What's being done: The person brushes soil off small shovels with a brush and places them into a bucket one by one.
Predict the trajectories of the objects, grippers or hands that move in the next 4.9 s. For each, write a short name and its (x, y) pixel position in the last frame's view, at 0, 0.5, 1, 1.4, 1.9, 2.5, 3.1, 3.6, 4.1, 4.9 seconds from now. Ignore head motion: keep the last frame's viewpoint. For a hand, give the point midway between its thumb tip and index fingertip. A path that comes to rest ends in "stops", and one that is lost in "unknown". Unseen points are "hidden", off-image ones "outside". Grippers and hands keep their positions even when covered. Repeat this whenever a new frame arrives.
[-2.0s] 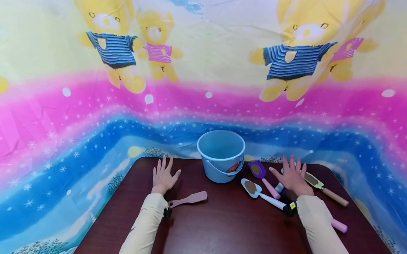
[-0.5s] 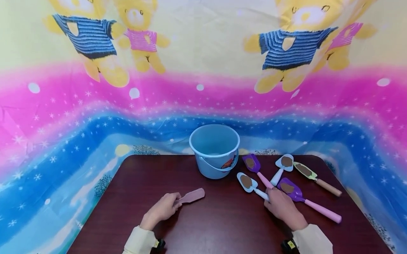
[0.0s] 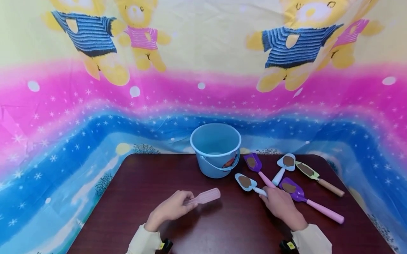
pink brush: (203, 198) (221, 184) (226, 182) (224, 182) (214, 178) (229, 181) (223, 179) (218, 176) (230, 177) (217, 174)
light blue shovel: (256, 189) (241, 186) (239, 182) (239, 182) (243, 182) (240, 182) (239, 183) (239, 183) (241, 181) (243, 181)
brown soil clump: (245, 181) (224, 176) (223, 174) (223, 174) (231, 179) (224, 175) (226, 177) (229, 178) (224, 173) (228, 176)
left hand: (198, 206) (216, 195) (223, 193) (220, 192) (211, 190) (226, 193) (220, 192) (215, 188) (225, 191) (215, 188)
right hand: (263, 198) (250, 195) (248, 189) (249, 188) (252, 187) (249, 188) (249, 188) (249, 188) (251, 187) (252, 187)

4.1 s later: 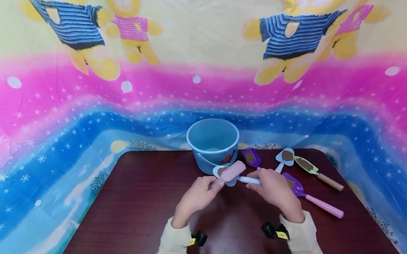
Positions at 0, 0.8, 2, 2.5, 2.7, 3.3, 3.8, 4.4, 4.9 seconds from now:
pink brush: (228, 175) (215, 172) (218, 172) (208, 169) (214, 169) (227, 178) (208, 170) (211, 170) (228, 178)
left hand: (223, 189) (212, 186) (215, 187) (207, 180) (212, 183) (223, 189) (206, 180) (209, 182) (225, 191)

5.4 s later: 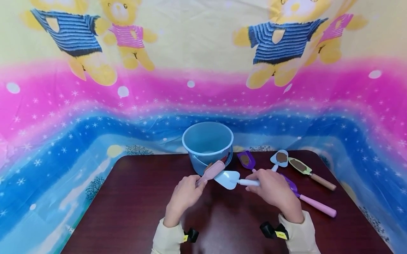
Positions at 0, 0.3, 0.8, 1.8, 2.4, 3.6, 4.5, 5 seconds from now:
pink brush: (209, 174) (208, 173) (222, 176) (221, 176) (207, 170) (202, 167) (214, 168) (226, 173)
light blue shovel: (239, 181) (239, 181) (238, 181) (236, 179) (239, 178) (235, 177) (233, 172) (237, 173)
left hand: (207, 186) (205, 184) (219, 189) (219, 190) (206, 184) (199, 182) (213, 181) (222, 187)
right hand: (248, 188) (249, 187) (248, 188) (248, 185) (249, 184) (249, 183) (243, 179) (247, 178)

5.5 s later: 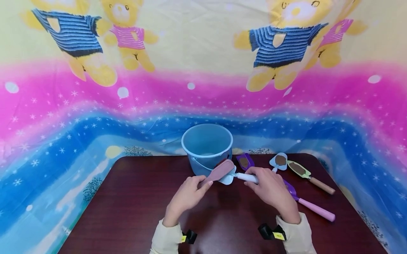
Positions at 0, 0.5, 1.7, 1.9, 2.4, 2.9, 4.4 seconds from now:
pink brush: (216, 174) (213, 173) (215, 172) (211, 171) (202, 167) (225, 174) (204, 166)
brown soil clump: (219, 174) (220, 178) hidden hidden (221, 170) (219, 170) (200, 195)
left hand: (213, 188) (209, 188) (212, 187) (207, 186) (201, 180) (221, 188) (203, 179)

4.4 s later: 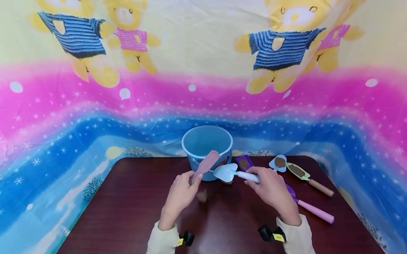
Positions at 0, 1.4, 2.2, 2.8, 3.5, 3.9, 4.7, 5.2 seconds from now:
pink brush: (204, 167) (215, 172) (215, 169) (215, 169) (205, 167) (219, 170) (205, 168) (199, 167)
light blue shovel: (237, 174) (236, 173) (236, 172) (237, 171) (240, 170) (237, 170) (242, 169) (248, 151)
left hand: (203, 180) (213, 188) (212, 186) (211, 186) (205, 182) (216, 187) (204, 181) (199, 180)
right hand: (248, 180) (248, 180) (248, 179) (248, 178) (251, 177) (248, 177) (253, 173) (256, 157)

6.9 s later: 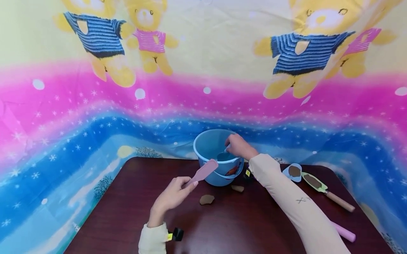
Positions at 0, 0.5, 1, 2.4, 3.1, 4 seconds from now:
pink brush: (202, 174) (200, 173) (199, 173) (209, 178) (209, 178) (214, 181)
light blue shovel: (225, 151) (225, 151) (226, 154) (221, 159) stops
small purple shovel with pink handle: hidden hidden hidden (267, 182) (265, 181) (262, 198)
left hand: (198, 188) (197, 187) (196, 187) (205, 192) (206, 192) (210, 195)
right hand: (227, 148) (227, 150) (228, 153) (266, 179) (268, 186) (266, 195)

